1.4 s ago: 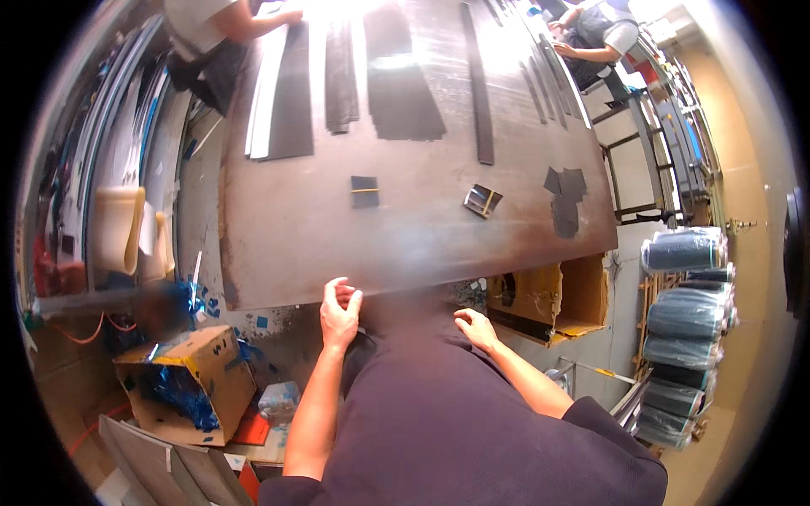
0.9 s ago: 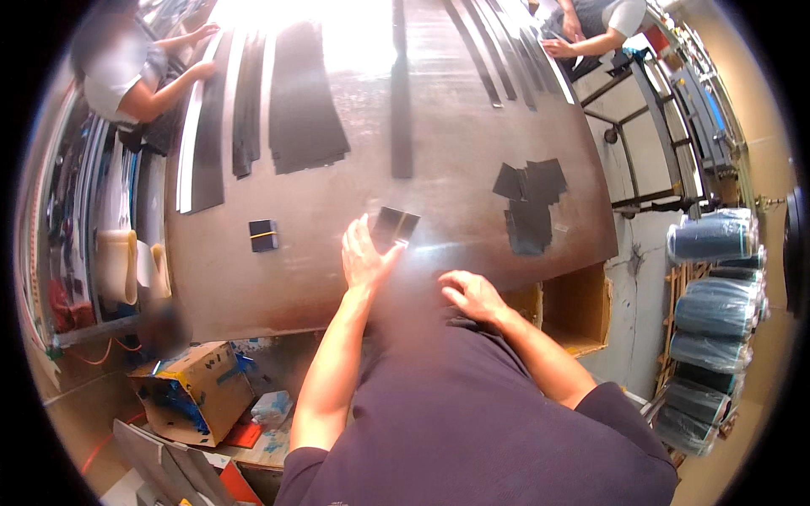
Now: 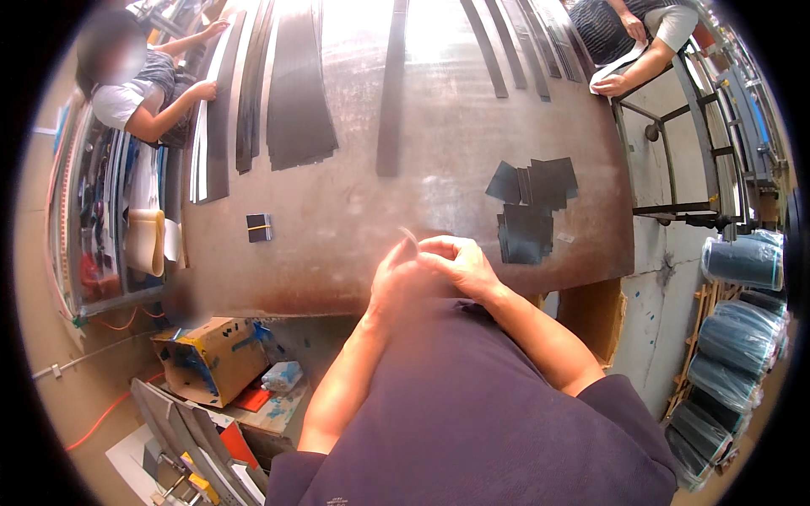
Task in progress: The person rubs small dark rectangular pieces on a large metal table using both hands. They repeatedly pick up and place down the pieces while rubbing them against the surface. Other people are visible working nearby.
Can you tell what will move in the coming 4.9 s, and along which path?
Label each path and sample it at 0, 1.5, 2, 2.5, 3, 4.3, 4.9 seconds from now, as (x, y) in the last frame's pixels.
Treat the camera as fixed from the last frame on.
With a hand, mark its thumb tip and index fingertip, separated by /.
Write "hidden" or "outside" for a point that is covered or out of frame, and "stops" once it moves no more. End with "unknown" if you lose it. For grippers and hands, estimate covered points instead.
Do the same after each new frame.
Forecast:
larger rubber-banded stack of dark pieces: (409, 244) (422, 238) (422, 233) (413, 223) (365, 213) (363, 225) (363, 225)
thin loose stack of dark rectangular pieces: hidden hidden hidden (446, 230) (462, 227) (422, 254) (424, 253)
left hand: (420, 260)/(424, 237) (423, 256)/(426, 232) (445, 245)/(404, 219) (431, 239)/(399, 207) (382, 228)/(340, 204) (414, 242)/(416, 237) (415, 246)/(415, 237)
right hand: (422, 257)/(417, 250) (436, 248)/(428, 241) (446, 242)/(446, 245) (459, 235)/(461, 242) (485, 232)/(486, 237) (440, 241)/(443, 238) (442, 234)/(443, 237)

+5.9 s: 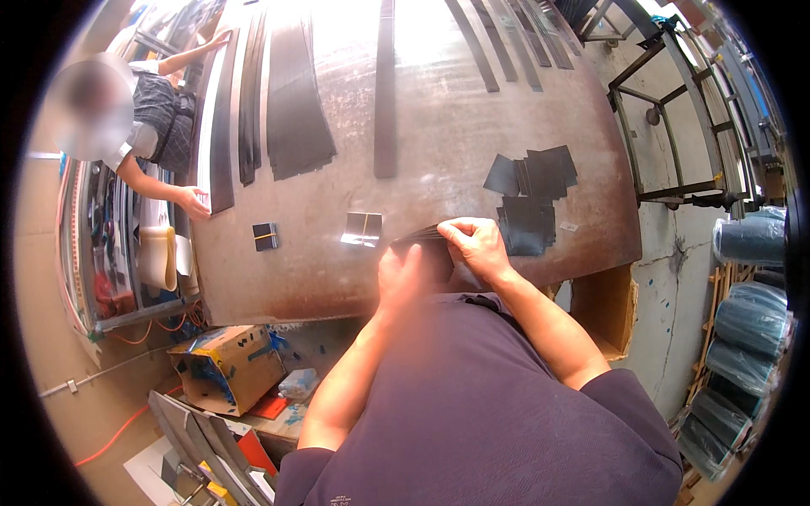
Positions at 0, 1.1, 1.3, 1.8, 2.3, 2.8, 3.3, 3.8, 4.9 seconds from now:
thin loose stack of dark rectangular pieces: (425, 250) (426, 249) (426, 249) (426, 250) (445, 242) stops
small thin blade: (567, 228) (567, 228) (567, 228) (567, 228) (567, 228) (567, 228) (563, 231) hidden (454, 237)
left hand: (416, 246)/(416, 238) (415, 247)/(415, 234) (415, 247)/(416, 234) (417, 248)/(416, 236) (435, 263)/(441, 245) (432, 264)/(440, 245) (431, 267)/(451, 244) (440, 263)/(453, 244) (438, 262)/(439, 248)
right hand: (439, 230)/(441, 232) (440, 227)/(441, 234) (442, 230)/(443, 234) (443, 239)/(444, 239) (456, 237)/(460, 236) (572, 232)/(576, 224) (572, 238)/(574, 232) (465, 219)/(465, 221) (464, 247)/(469, 250)

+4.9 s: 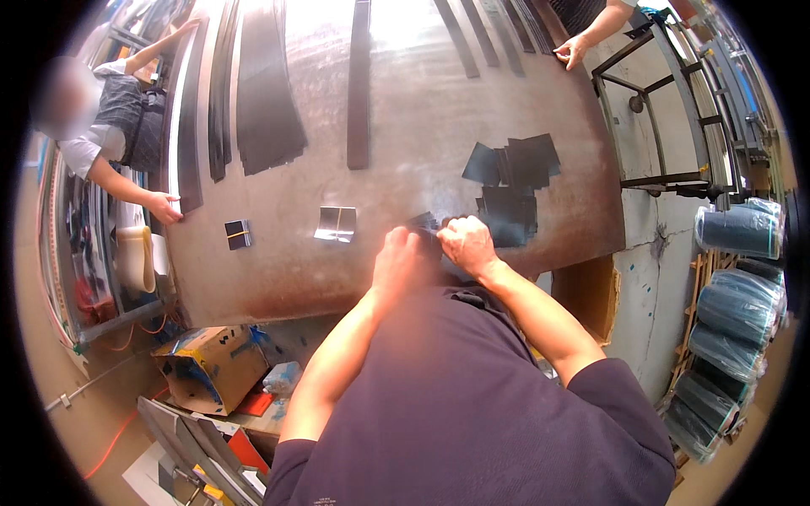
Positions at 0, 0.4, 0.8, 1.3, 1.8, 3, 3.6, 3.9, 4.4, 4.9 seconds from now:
small thin blade: (433, 231) hidden hidden hidden (453, 234) hidden hidden hidden (439, 224) (427, 231)
single dark rectangular piece: (427, 249) (426, 248) (417, 246) (498, 217) (510, 215) (510, 215) (510, 215) hidden hidden hidden
single dark rectangular piece: hidden hidden hidden hidden hidden (424, 246) (439, 236) (497, 219) (506, 219) (506, 219)
left hand: (416, 255)/(417, 241) (419, 255)/(422, 241) (391, 241)/(389, 242) (384, 249)/(388, 255) (426, 250)/(419, 244) (420, 253)/(420, 244) (358, 250)/(359, 254) (420, 242)/(416, 234) (421, 249)/(422, 237) (419, 248)/(412, 233)
right hand: (443, 239)/(448, 243) (442, 257)/(435, 245) (446, 259)/(442, 253) (516, 224)/(513, 220) (465, 233)/(467, 231) (443, 255)/(438, 247) (466, 247)/(463, 242) (513, 228)/(510, 224) (449, 225)/(453, 224) (443, 234)/(446, 236)

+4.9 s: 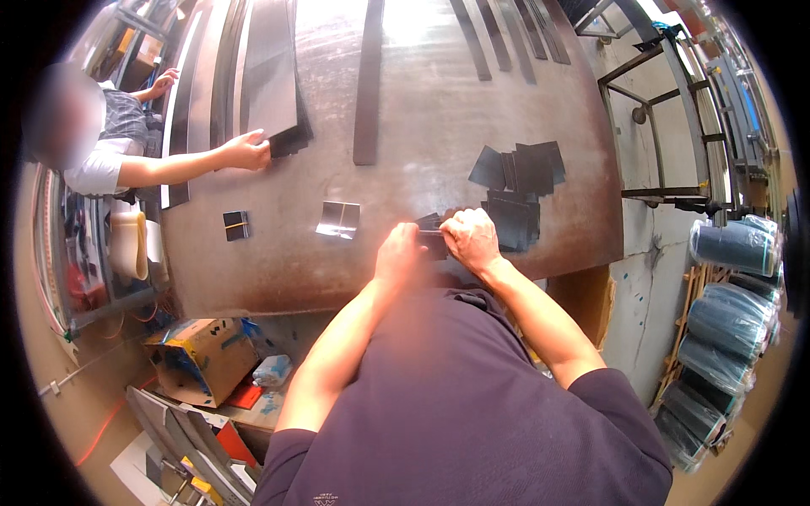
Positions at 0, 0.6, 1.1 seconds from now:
single dark rectangular piece: (430, 245) (429, 246) (467, 229)
left hand: (421, 247)/(414, 232) (407, 237)/(406, 234) (396, 225)/(393, 233)
right hand: (446, 235)/(449, 236) (445, 256)/(444, 250) (487, 242)/(486, 239)

